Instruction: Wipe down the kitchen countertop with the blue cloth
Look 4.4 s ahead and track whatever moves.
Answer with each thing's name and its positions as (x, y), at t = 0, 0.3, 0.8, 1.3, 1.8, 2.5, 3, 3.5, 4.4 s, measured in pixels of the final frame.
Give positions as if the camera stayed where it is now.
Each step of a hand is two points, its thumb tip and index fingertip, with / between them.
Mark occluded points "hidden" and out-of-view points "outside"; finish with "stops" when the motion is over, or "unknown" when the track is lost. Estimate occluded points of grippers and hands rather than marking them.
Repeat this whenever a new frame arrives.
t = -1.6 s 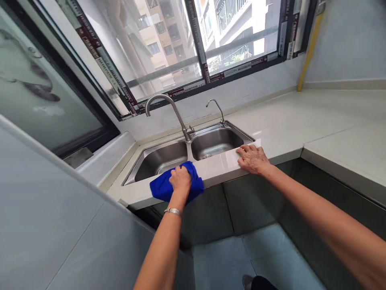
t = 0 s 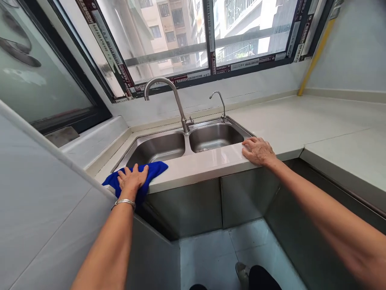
blue cloth: (134, 180) (136, 181) (179, 169) (219, 163) (170, 175) (145, 179) (204, 166) (212, 164) (146, 178)
left hand: (146, 165)/(135, 165) (151, 167)/(140, 164) (198, 162)/(187, 155) (240, 157)/(225, 147) (186, 170)/(181, 161) (164, 172)/(156, 163) (228, 169)/(217, 150) (234, 171)/(226, 150) (165, 184)/(160, 162)

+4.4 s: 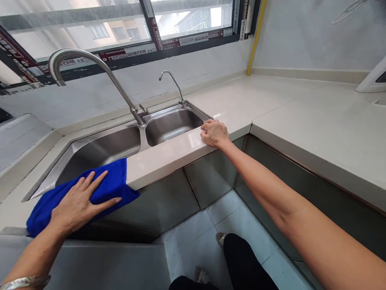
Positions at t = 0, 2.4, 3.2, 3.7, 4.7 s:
blue cloth: (83, 198) (182, 154) (222, 128) (236, 119) (185, 150)
left hand: (116, 196)/(106, 171) (140, 159)/(144, 153) (138, 157)/(140, 151) (140, 159)/(141, 153) (141, 159)/(141, 153)
right hand: (204, 132)/(201, 131) (156, 158)/(156, 151) (202, 127)/(202, 121) (222, 117)/(227, 111) (162, 154)/(169, 139)

